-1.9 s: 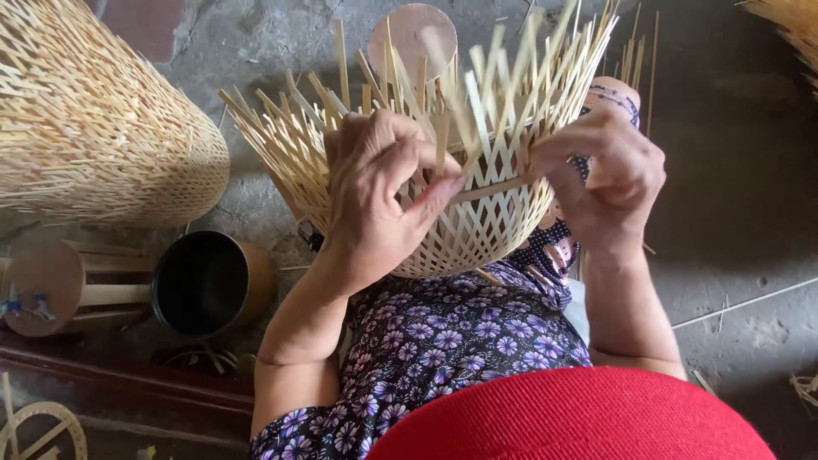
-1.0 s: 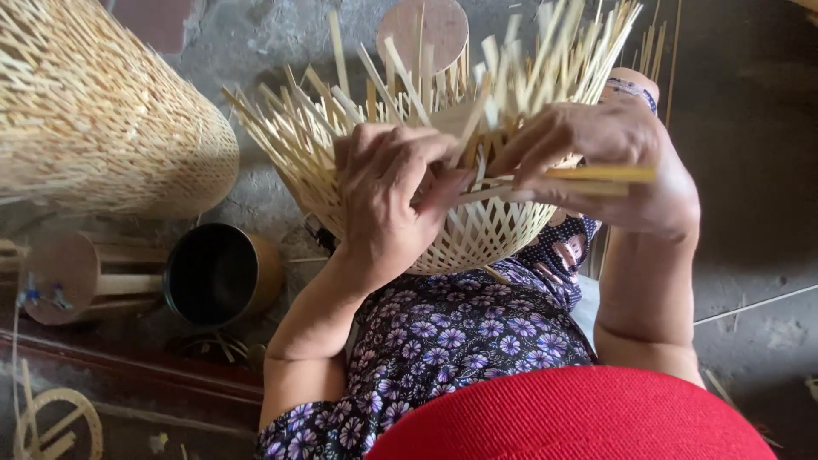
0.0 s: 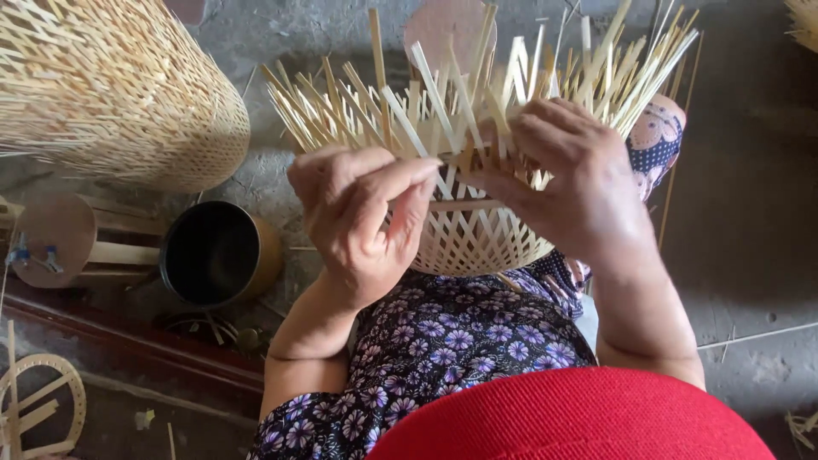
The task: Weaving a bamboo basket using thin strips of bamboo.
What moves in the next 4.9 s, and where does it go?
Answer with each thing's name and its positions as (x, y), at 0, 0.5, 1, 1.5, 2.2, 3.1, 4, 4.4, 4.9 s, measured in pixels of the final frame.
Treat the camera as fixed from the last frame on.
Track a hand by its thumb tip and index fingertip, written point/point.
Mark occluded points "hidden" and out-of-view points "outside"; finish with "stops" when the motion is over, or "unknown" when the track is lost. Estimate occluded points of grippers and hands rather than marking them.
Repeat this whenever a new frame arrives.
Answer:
partly woven bamboo basket on a wooden mold: (468, 164) (465, 163) (467, 163) (466, 160) (469, 160) (477, 160) (502, 154) stops
left hand: (439, 172)/(424, 158) (470, 175)/(453, 168) (487, 176)/(467, 128) (483, 153)/(488, 155) (520, 182)/(524, 176) (520, 151)/(530, 120) (520, 162)/(504, 77) (517, 162)/(515, 112) (522, 154)/(523, 95)
right hand: (475, 170)/(490, 139) (480, 181)/(488, 184) (509, 173)/(515, 166) (501, 179)/(512, 172) (527, 158)/(531, 148) (593, 162)/(598, 159) (564, 159)/(571, 140) (553, 164)/(582, 94) (560, 167)/(568, 166)

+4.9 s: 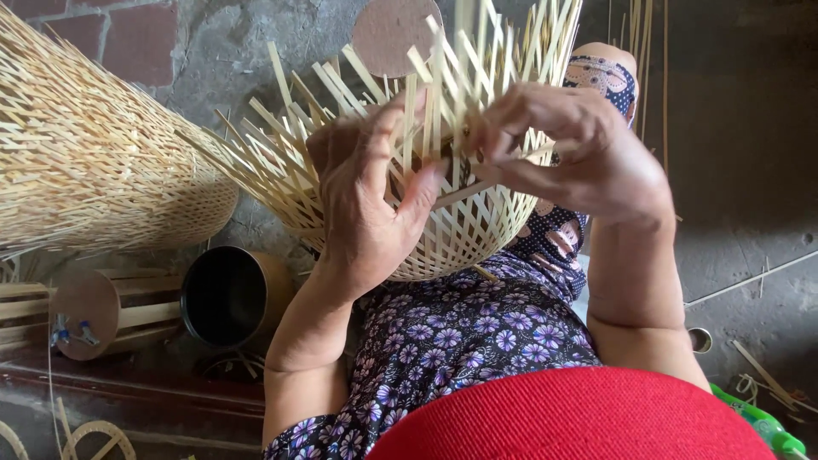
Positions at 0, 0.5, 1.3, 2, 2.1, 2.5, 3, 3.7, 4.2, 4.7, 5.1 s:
partly woven bamboo basket on a wooden mold: (414, 164) (416, 167) (408, 170) (425, 160) (437, 156) (427, 164) (384, 196) (394, 195) (409, 192) (402, 194) (410, 184)
left hand: (446, 155)/(417, 104) (451, 150)/(432, 133) (252, 219)/(162, 213) (300, 185)/(270, 175) (282, 189)/(283, 152) (285, 206)/(265, 173) (320, 238)/(308, 245) (375, 196)/(348, 179) (401, 196)/(368, 163) (413, 204)/(381, 167) (430, 220)/(412, 213)
right hand: (480, 161)/(486, 158) (541, 109)/(552, 107) (542, 169)/(564, 81) (589, 136)/(620, 39) (619, 120)/(626, 36) (569, 99)/(606, 42) (379, 205)/(377, 161) (373, 229)/(365, 212) (414, 220)/(395, 217) (413, 209)/(381, 199) (441, 165)/(426, 128)

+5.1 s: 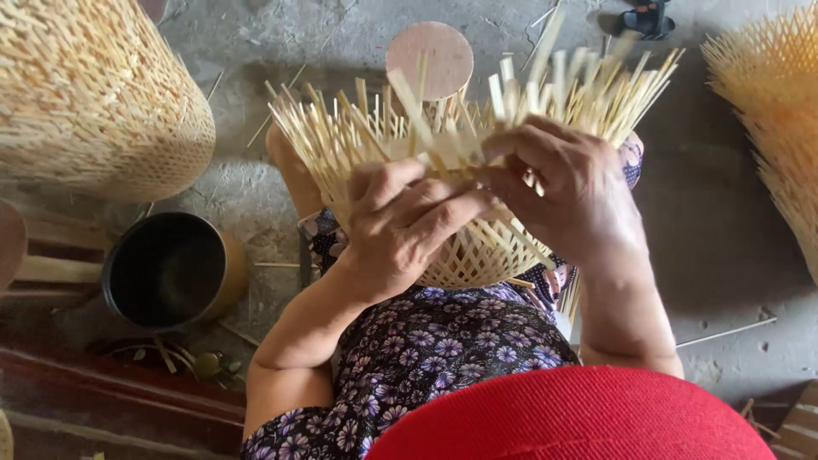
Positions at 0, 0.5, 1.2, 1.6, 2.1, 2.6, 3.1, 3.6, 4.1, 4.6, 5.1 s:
partly woven bamboo basket on a wooden mold: (460, 176) (459, 176) (462, 176) (465, 173) (469, 168) (443, 172) (456, 186) (456, 183) (457, 182) (463, 173) (470, 175)
left hand: (491, 210)/(491, 196) (501, 202)/(496, 196) (532, 211)/(523, 196) (520, 194)/(526, 182) (521, 181)/(539, 147) (273, 157)/(191, 125) (274, 167)/(262, 127) (293, 162)/(258, 129) (458, 158)/(472, 128) (502, 186)/(513, 176) (512, 177)/(518, 166)
right hand: (502, 166)/(508, 128) (493, 160)/(505, 120) (517, 163)/(526, 133) (521, 172)/(530, 139) (579, 184)/(588, 178) (644, 134)/(651, 111) (631, 166)/(601, 130) (646, 163)/(646, 154) (495, 187)/(505, 156) (513, 181)/(527, 146) (593, 157)/(607, 148)

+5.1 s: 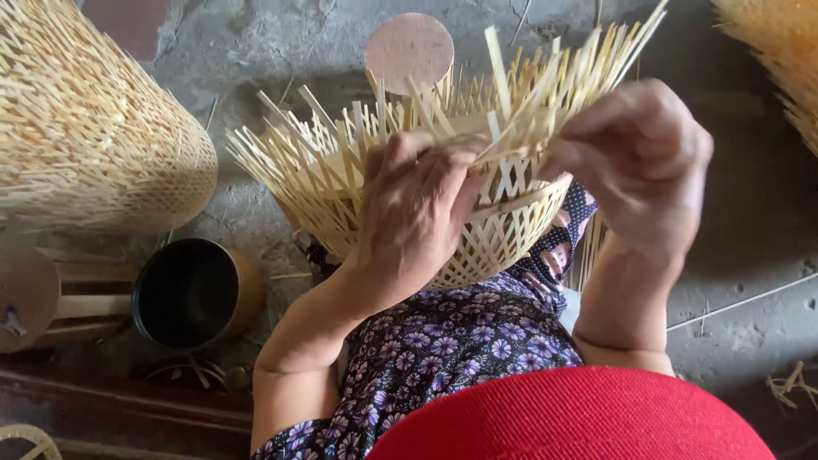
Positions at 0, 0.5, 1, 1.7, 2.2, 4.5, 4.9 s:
long thin bamboo strip: hidden hidden hidden hidden hidden (623, 248) (706, 155)
left hand: (482, 169)/(482, 159) (377, 253)/(304, 208) (366, 235)/(284, 140) (339, 222)/(280, 142) (303, 212)/(259, 172) unknown
right hand: (559, 138)/(570, 128) (554, 189)/(587, 124) (582, 173)/(618, 72) (577, 160)/(600, 73) (577, 160)/(600, 76) (630, 254)/(626, 255) (702, 185)/(691, 184)

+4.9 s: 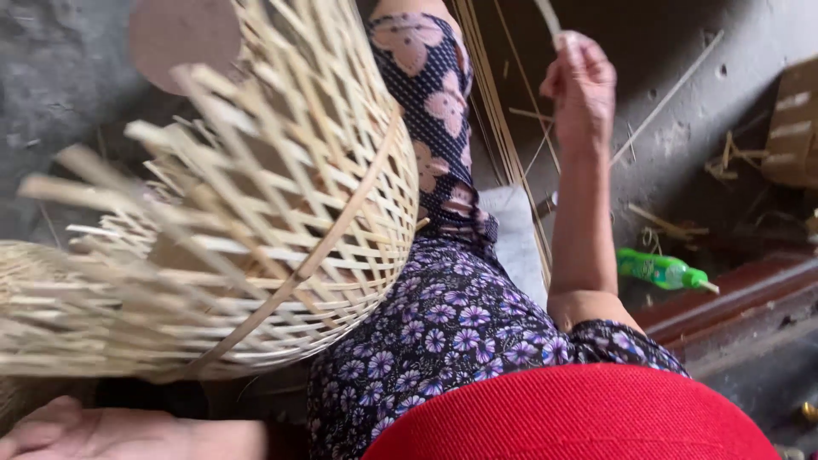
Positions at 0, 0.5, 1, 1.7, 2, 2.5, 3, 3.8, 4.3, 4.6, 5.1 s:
partly woven bamboo basket on a wooden mold: hidden (248, 316) (248, 316) (248, 316) (266, 320) (290, 287) (300, 270) (295, 266) (292, 270) (283, 284) (282, 289)
long thin bamboo strip: (550, 19) (413, 336) (302, 215) (450, 294) (383, 225) (383, 226) (396, 249) (319, 285) (338, 285) (303, 296) (362, 283)
right hand: (561, 55)/(551, 59) (403, 369)/(405, 343) (410, 206)/(422, 176) (387, 305)/(380, 309) (394, 224)/(400, 223) (388, 225)/(400, 212) (299, 271)/(315, 267) (337, 258)/(338, 257) (318, 270)/(328, 261) (282, 300)/(288, 289) (371, 290)/(387, 266)

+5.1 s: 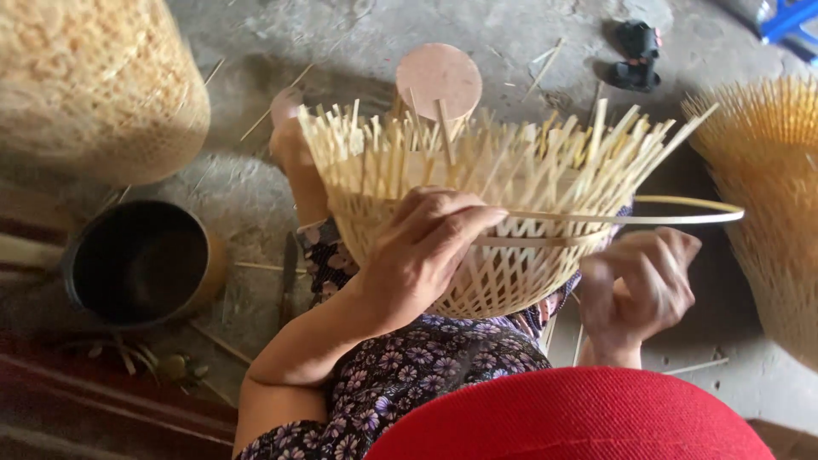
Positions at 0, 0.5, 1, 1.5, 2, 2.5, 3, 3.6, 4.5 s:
partly woven bamboo basket on a wooden mold: (470, 211) (488, 205) (484, 208) (478, 205) (483, 203) (487, 196) (487, 203) (488, 202) (497, 190)
long thin bamboo strip: (690, 218) (753, 250) (737, 274) (734, 223) (709, 213) (703, 179) (755, 267) (758, 318) (676, 176)
left hand: (490, 244)/(499, 212) (498, 216)/(499, 201) (500, 220)/(493, 202) (495, 215)/(489, 195) (485, 219)/(496, 183) (497, 212)/(507, 189) (526, 223)/(531, 201) (536, 224)/(526, 208) (532, 217)/(549, 195)
right hand: (567, 254)/(589, 248) (524, 200)/(555, 161) (496, 193)/(528, 177) (522, 224)/(543, 219) (560, 203)/(583, 191) (603, 220)/(622, 222) (560, 196)/(597, 180) (562, 205)/(583, 199) (593, 205)/(621, 204)

